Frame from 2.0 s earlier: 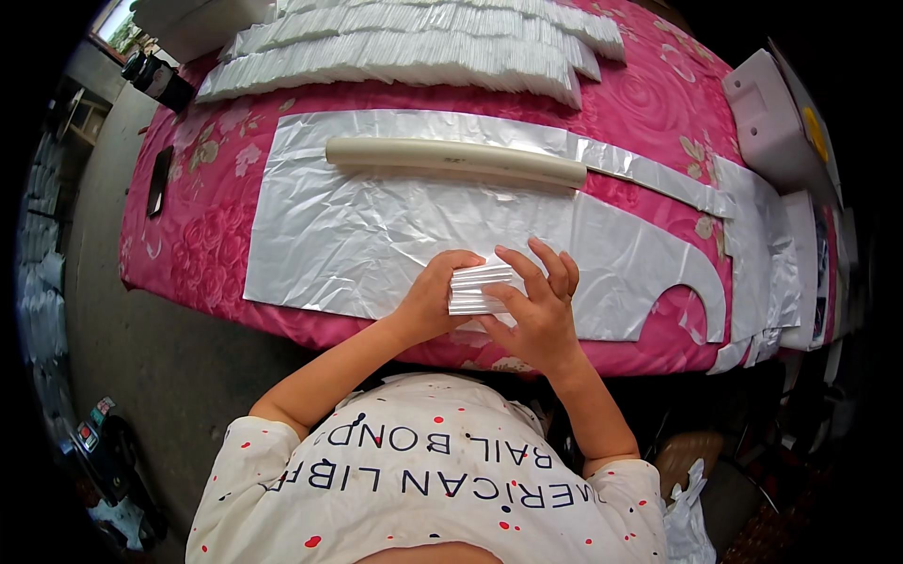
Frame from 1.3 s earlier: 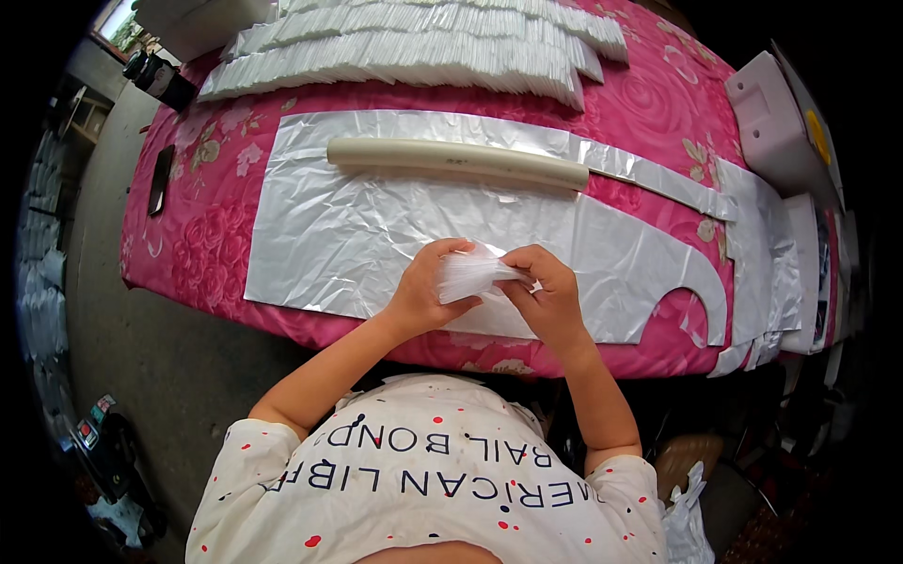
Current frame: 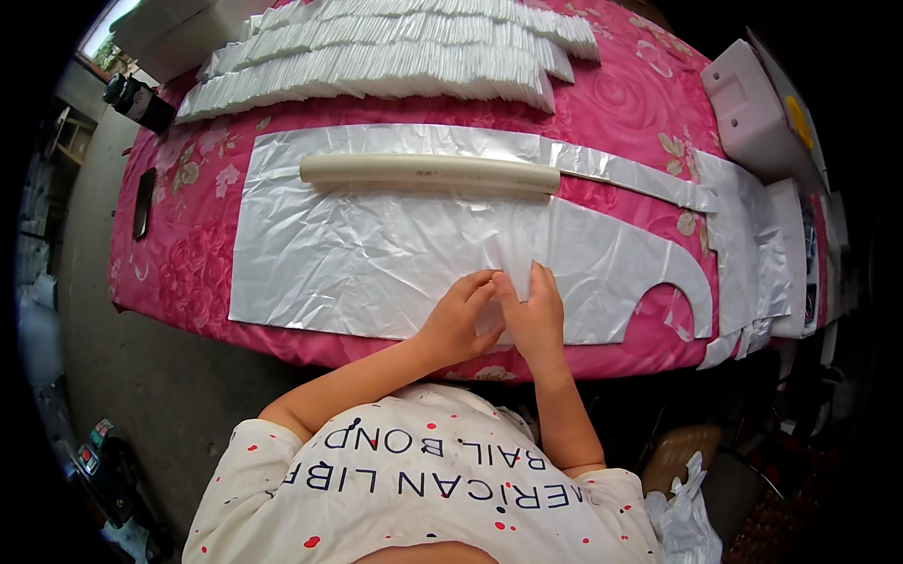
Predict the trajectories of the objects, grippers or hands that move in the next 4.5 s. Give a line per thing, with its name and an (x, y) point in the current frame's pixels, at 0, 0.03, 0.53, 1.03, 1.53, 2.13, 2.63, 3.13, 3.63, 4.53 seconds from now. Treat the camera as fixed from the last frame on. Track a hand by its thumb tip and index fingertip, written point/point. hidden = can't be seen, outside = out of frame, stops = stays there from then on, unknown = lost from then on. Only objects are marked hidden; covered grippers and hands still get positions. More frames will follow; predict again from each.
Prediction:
bundle of folded white plastic aprons: (499, 307) (500, 308) (597, 204) (634, 49) (589, 42) (600, 43) stops
cream plastic pipe: (429, 173) (429, 173) (429, 173) (429, 173) (429, 173) (429, 173) (427, 171) (453, 243) (517, 266) (515, 263)
white plastic apron: (402, 240) (402, 240) (402, 240) (402, 240) (402, 240) (402, 240) (402, 240) (402, 240) (469, 231) (442, 234)
left hand: (498, 320)/(503, 279) (499, 323)/(504, 281) (399, 297)/(400, 262) (333, 310)/(330, 283) (334, 314)/(331, 287) (333, 313)/(331, 285) (343, 309)/(343, 281) (479, 309)/(472, 247) (528, 333)/(533, 279) (303, 229)/(302, 203)
right hand: (504, 274)/(516, 267) (505, 274)/(520, 266) (602, 217)/(607, 218) (634, 53)/(642, 56) (599, 48)/(602, 50) (614, 78)/(622, 60) (532, 203)/(528, 167) (521, 311)/(523, 274) (687, 288)/(691, 284) (491, 378)/(519, 370)

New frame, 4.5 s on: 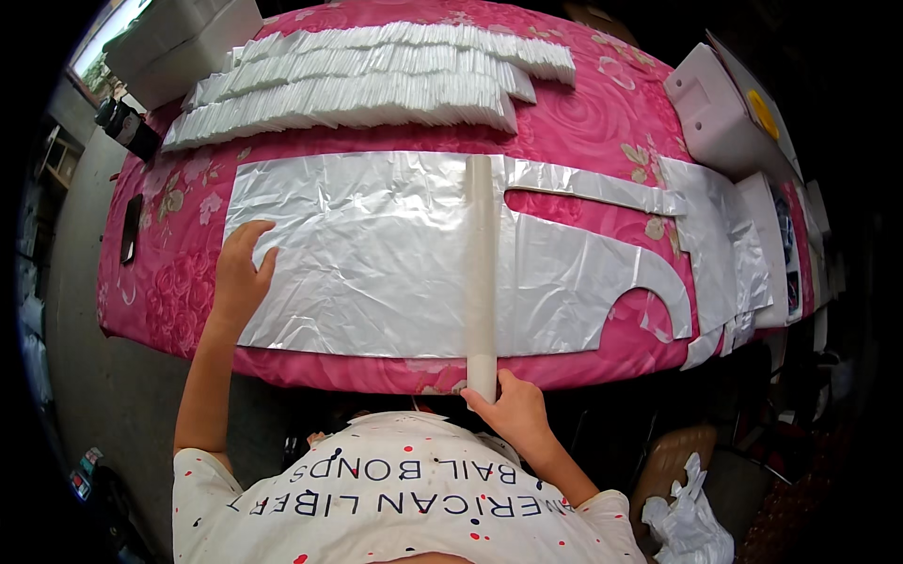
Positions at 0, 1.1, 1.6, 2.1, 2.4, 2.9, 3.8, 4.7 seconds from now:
cream plastic pipe: (481, 279) (487, 279) (487, 279) (487, 279) (488, 282) (424, 279) (255, 266) (380, 266)
white plastic apron: (412, 258) (416, 253) (414, 255) (390, 243) (398, 254) (390, 248) (258, 256) (393, 235)
left hand: (279, 255)/(277, 230) (468, 307)/(468, 262) (474, 305)/(475, 262) (455, 275)/(458, 237) (444, 171)/(464, 178) (337, 180)/(358, 175) (272, 368)/(225, 338) (351, 372)/(357, 351)
right hand: (467, 393)/(495, 384) (579, 167)/(570, 158) (372, 181)/(367, 165) (354, 303)/(341, 258) (501, 304)/(501, 267) (380, 342)/(361, 295) (223, 256)/(221, 216) (368, 206)/(380, 189)

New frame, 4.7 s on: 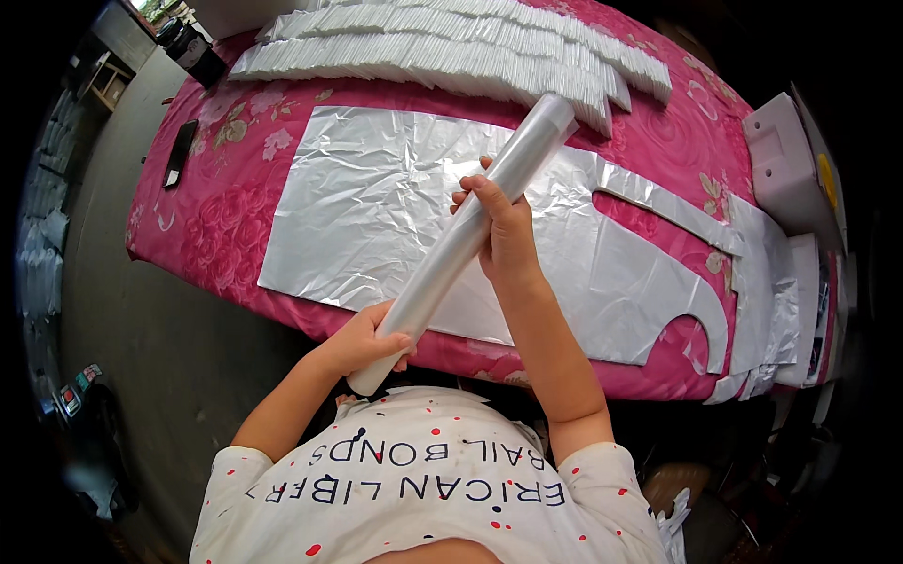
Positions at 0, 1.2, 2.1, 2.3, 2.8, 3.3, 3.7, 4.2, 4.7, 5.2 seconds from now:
cream plastic pipe: (463, 240) (372, 373) (498, 289) (498, 289) (577, 259) (523, 295) (545, 186) (541, 192) stops
white plastic apron: (484, 211) (561, 252) (515, 250) (517, 251) (502, 260) (499, 252) (496, 265) (493, 281) (485, 308) (498, 267)
left hand: (412, 343)/(417, 321) (310, 420)/(332, 408) (464, 379)/(488, 321) (466, 387)/(489, 326) (472, 394)/(497, 334) (470, 369)/(497, 333) (461, 373)/(491, 349) (443, 373)/(472, 353) (471, 329)/(481, 271) (485, 324)/(493, 268)
right hand: (474, 177)/(481, 162) (642, 190)/(637, 194) (565, 174)/(563, 179) (580, 160)/(574, 150) (583, 279)/(590, 243) (535, 313)/(525, 279) (549, 201)/(541, 166) (509, 324)/(488, 299) (510, 309)/(500, 293) (506, 281)/(512, 275)

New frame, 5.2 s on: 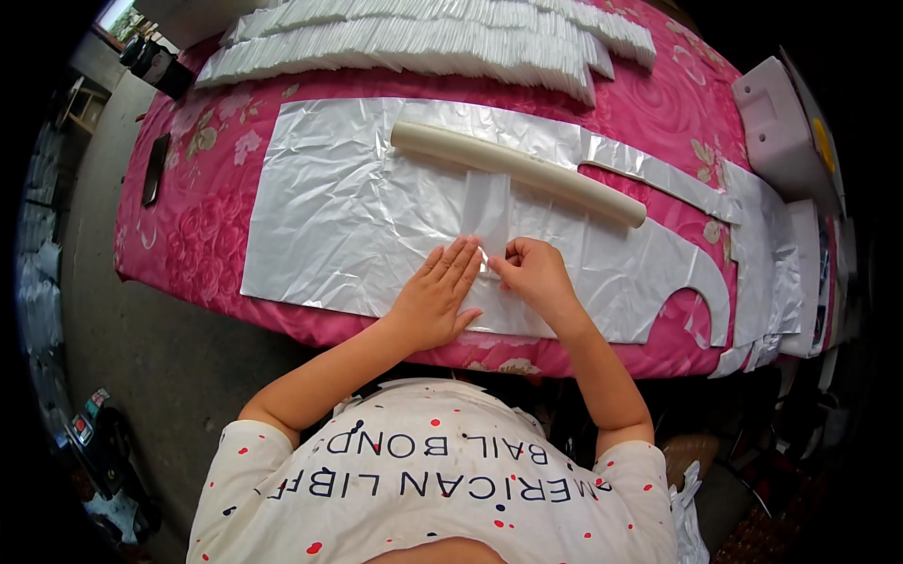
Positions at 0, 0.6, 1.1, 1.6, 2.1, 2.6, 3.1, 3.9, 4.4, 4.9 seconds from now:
white plastic apron: (484, 251) (487, 240) (488, 286) (488, 260) (494, 246) (500, 246) (495, 248) (485, 245) (412, 344) (433, 351)
left hand: (475, 311)/(478, 252) (463, 272)/(483, 238) (460, 313)/(480, 291) (463, 280)/(467, 247) (478, 268)/(490, 229) (506, 293)/(500, 222) (507, 301)/(494, 219) (487, 290)/(472, 211) (399, 365)/(410, 365) (416, 359)/(415, 348)
right hand: (493, 264)/(499, 258) (511, 253)/(495, 225) (505, 295)/(493, 277) (508, 272)/(506, 273) (508, 247)/(510, 267) (509, 243)/(511, 268) (493, 257)/(506, 216) (485, 260)/(505, 215) (415, 371)/(430, 311) (445, 348)/(416, 311)

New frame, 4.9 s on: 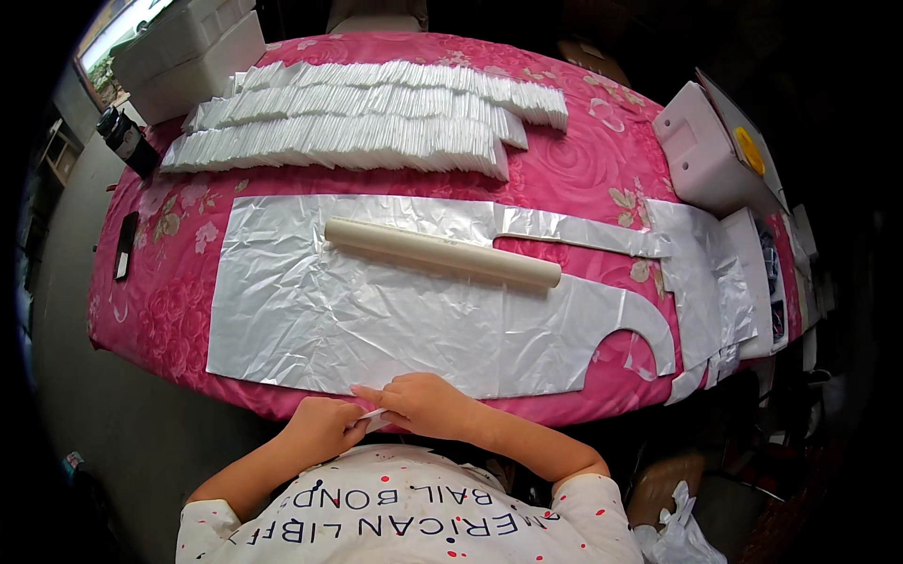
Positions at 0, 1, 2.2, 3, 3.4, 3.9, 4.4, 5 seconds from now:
cream plastic pipe: (443, 252) (443, 252) (431, 331) (481, 340) stops
white plastic apron: (372, 419) (538, 156) (530, 180) stops
white plastic apron: (395, 300) (395, 300) (395, 300) (426, 305) (398, 308) (403, 300) stops
left hand: (364, 428)/(362, 419) (371, 367)/(374, 348) (436, 366)/(426, 304) (503, 367)/(500, 308) (328, 318)/(332, 320) (404, 325)/(417, 293) (459, 349)/(460, 304) (461, 350)/(463, 304)
right hand: (387, 417)/(356, 386) (549, 153)/(552, 147) (469, 365)/(469, 332) (603, 330)/(609, 329) (464, 413)/(477, 389) (464, 433)/(486, 431) (477, 331)/(491, 350) (633, 214)/(627, 198)

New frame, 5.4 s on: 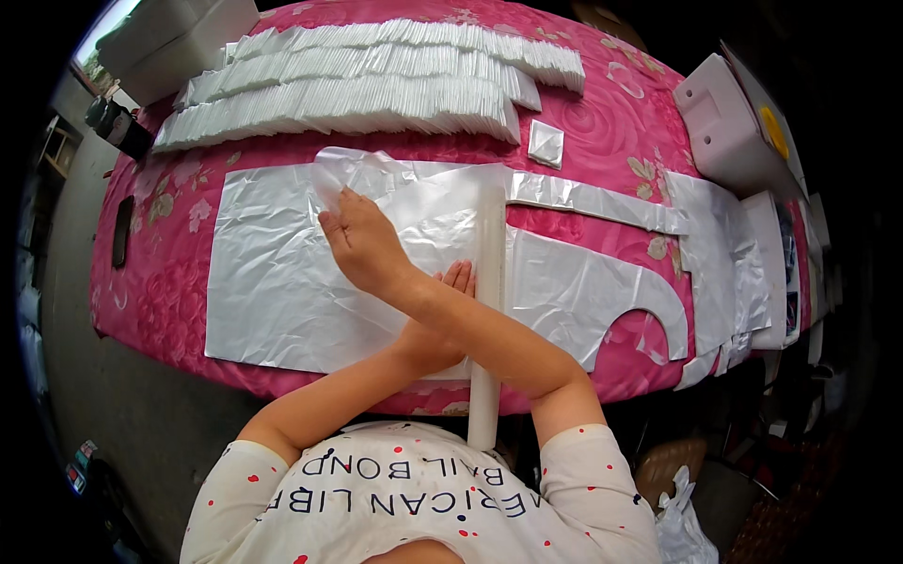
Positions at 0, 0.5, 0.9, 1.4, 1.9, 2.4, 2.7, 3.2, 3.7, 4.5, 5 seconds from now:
cream plastic pipe: (488, 313) (488, 313) (486, 317) (381, 301) (318, 300) (276, 288) (255, 280) (244, 299) (270, 294) (349, 355) (342, 368)
white plastic apron: (406, 274) (390, 264) (392, 271) (348, 270) (310, 285) (275, 281) (259, 272) (244, 260) (271, 253) (366, 319) (356, 338)
left hand: (471, 324)/(472, 279) (457, 303)/(461, 255) (448, 186)/(468, 201) (276, 237)/(294, 225) (252, 390)/(247, 364) (292, 394)/(241, 358) (273, 387)/(221, 359) (239, 398)/(267, 373) (285, 399)/(299, 369) (322, 423)/(340, 417) (322, 428)/(337, 417)
right hand: (330, 214)/(332, 192) (336, 334)/(322, 282) (498, 322)/(499, 279) (313, 391)/(294, 355) (292, 307)/(271, 277) (267, 297)/(249, 271) (230, 297)/(215, 264) (206, 252)/(223, 237) (227, 258)/(244, 247) (425, 201)/(424, 199) (393, 259)/(402, 263)

